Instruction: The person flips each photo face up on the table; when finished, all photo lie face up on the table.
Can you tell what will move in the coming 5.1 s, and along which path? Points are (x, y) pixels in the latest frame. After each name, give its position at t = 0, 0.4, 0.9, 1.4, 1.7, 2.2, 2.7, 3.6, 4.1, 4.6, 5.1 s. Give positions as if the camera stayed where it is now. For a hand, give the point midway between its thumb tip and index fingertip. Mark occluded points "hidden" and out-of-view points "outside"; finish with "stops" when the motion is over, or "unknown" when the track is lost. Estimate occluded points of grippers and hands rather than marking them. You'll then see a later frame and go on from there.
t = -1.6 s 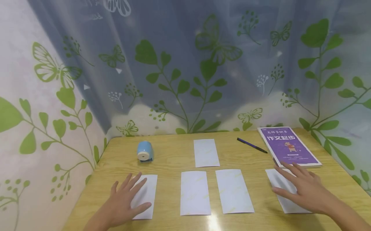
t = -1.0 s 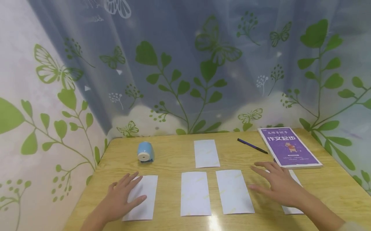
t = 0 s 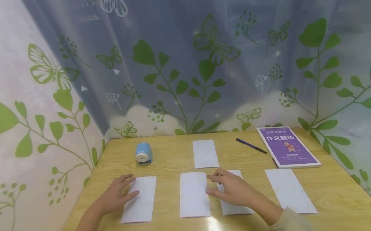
left hand: (140, 180) (140, 178) (139, 177) (140, 176) (140, 177) (139, 177) (138, 179) (133, 171) (139, 165) (152, 170) (157, 173)
right hand: (206, 180) (190, 184) (170, 194) (156, 207) (148, 209) (149, 211) (149, 208) (150, 205) (147, 196) (153, 207) (152, 210)

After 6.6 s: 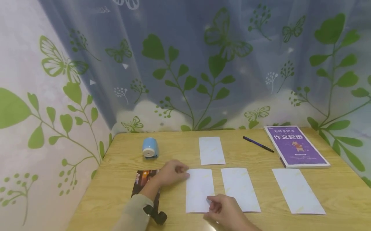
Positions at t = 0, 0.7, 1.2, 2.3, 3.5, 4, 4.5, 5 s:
photo of golden autumn leaves: (200, 190) (198, 187) (191, 183) (192, 191) (191, 190) (192, 187) stops
left hand: (189, 169) (187, 164) (185, 157) (199, 160) (203, 164) (220, 166) (227, 167) (228, 166)
right hand: (204, 202) (202, 200) (196, 195) (199, 193) (199, 193) (225, 192) (243, 198) (243, 198)

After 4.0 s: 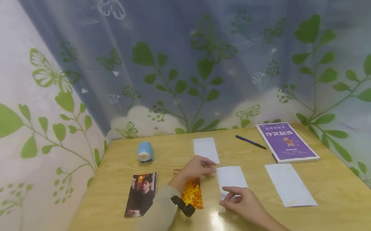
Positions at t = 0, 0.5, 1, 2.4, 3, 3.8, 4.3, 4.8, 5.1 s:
photo of a steak dish: (234, 185) (234, 187) (233, 185) (228, 178) (230, 185) stops
left hand: (214, 165) (221, 166) (222, 165) (228, 154) (230, 163) (249, 165) (265, 165) (266, 167) (263, 161)
right hand: (219, 190) (237, 196) (237, 196) (237, 184) (240, 194) (251, 192) (279, 195) (283, 197) (284, 195)

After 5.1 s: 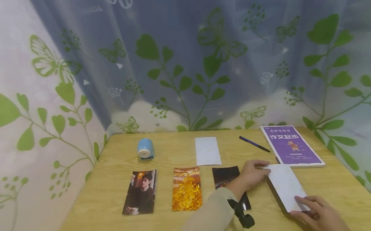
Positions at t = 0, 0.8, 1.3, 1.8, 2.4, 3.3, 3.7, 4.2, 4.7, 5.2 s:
photo of a mountain landscape: (288, 187) (290, 187) (295, 190) (290, 192) stops
photo of a figure in warm brown tones: (208, 151) (208, 151) (208, 151) (208, 151) (208, 151) (208, 151) (207, 151) (207, 152) (206, 142) (208, 141)
left hand: (266, 164) (269, 159) (268, 170) (266, 170) (256, 156) (200, 136) (199, 137) (199, 138) (196, 127) (195, 120)
right hand: (287, 200) (311, 187) (315, 195) (306, 202) (304, 192) (230, 163) (214, 160) (207, 164) (207, 154) (212, 142)

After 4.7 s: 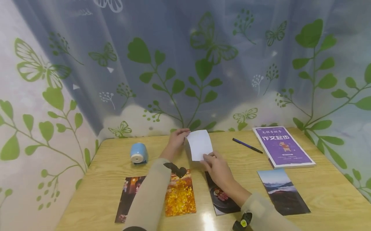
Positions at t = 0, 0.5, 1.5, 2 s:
photo of a figure in warm brown tones: (199, 145) (201, 143) (200, 149) (199, 154)
left hand: (190, 130) (189, 123) (199, 133) (202, 141)
right hand: (201, 157) (205, 144) (205, 153) (204, 164)

